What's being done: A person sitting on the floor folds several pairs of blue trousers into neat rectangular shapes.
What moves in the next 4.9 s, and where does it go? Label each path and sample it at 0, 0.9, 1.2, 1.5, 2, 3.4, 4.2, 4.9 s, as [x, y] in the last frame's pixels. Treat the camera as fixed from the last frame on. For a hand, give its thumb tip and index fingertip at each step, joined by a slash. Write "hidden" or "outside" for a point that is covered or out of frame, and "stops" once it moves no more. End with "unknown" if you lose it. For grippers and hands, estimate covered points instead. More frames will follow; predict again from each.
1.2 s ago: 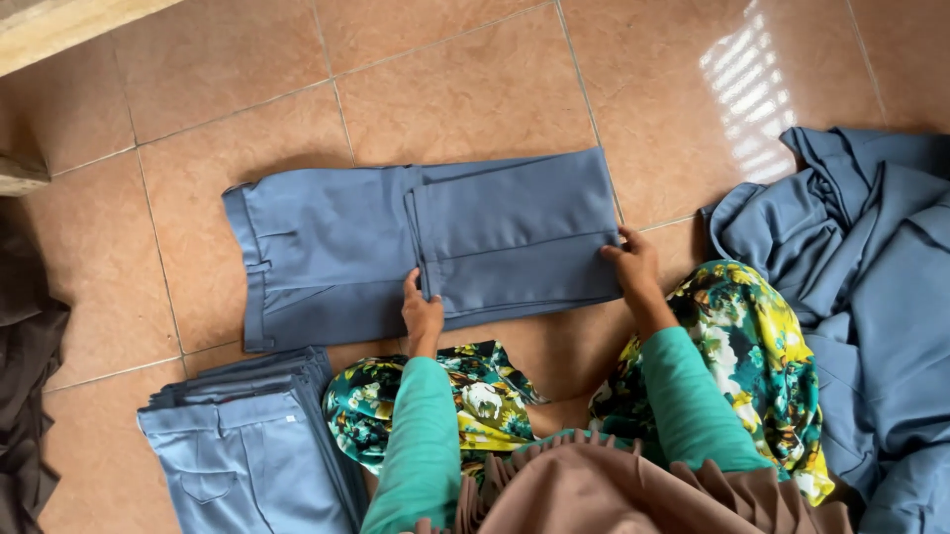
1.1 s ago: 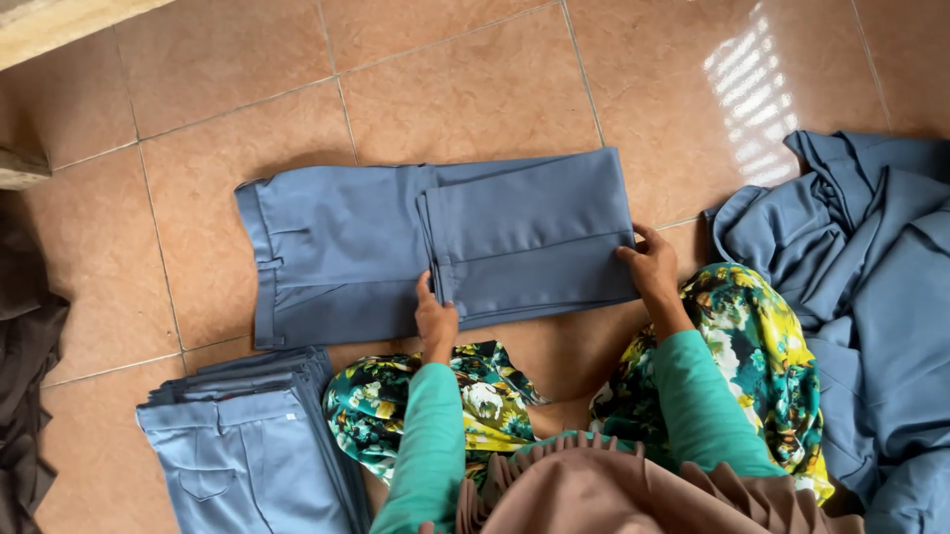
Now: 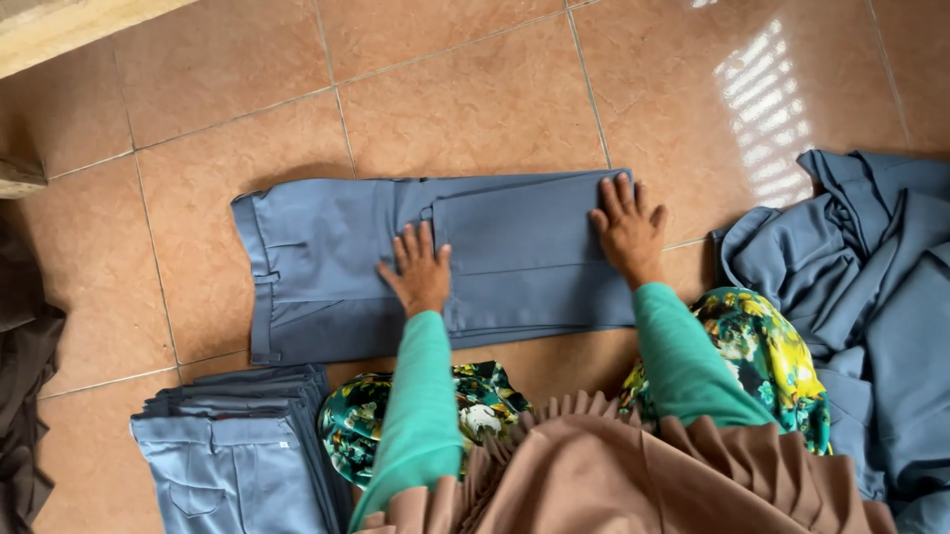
blue trousers: [438, 267] [535, 280] [525, 275] [518, 276] [515, 269] [523, 273] stops
left hand: [451, 247]/[431, 226] [597, 286]/[593, 266] [449, 265]/[479, 277] [474, 297]/[461, 294] [450, 321]/[433, 314] [479, 302]/[464, 273] [477, 302]/[460, 274] [465, 301]/[437, 283]
right hand: [592, 213]/[603, 180] [632, 255]/[663, 190] [504, 313]/[507, 261] [583, 288]/[584, 265] [576, 295]/[567, 270] [552, 198]/[553, 180] [561, 187]/[568, 168] [573, 301]/[583, 266]

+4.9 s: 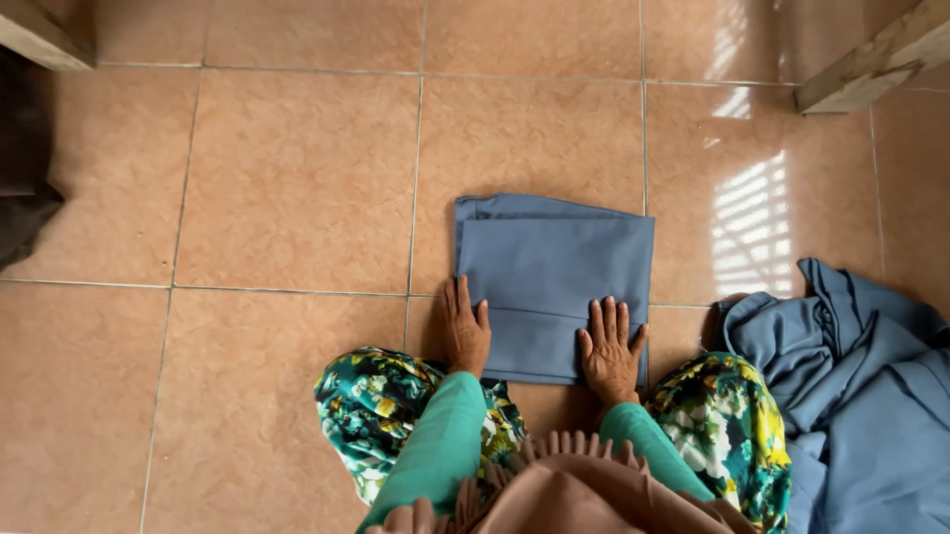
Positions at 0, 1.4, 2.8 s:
blue trousers: [552, 289] [506, 310] [176, 401]
left hand: [481, 302]/[461, 278] [509, 359]/[523, 393] [159, 482]/[141, 476]
right hand: [579, 330]/[595, 300] [534, 367]/[549, 363] [263, 283]/[282, 245]

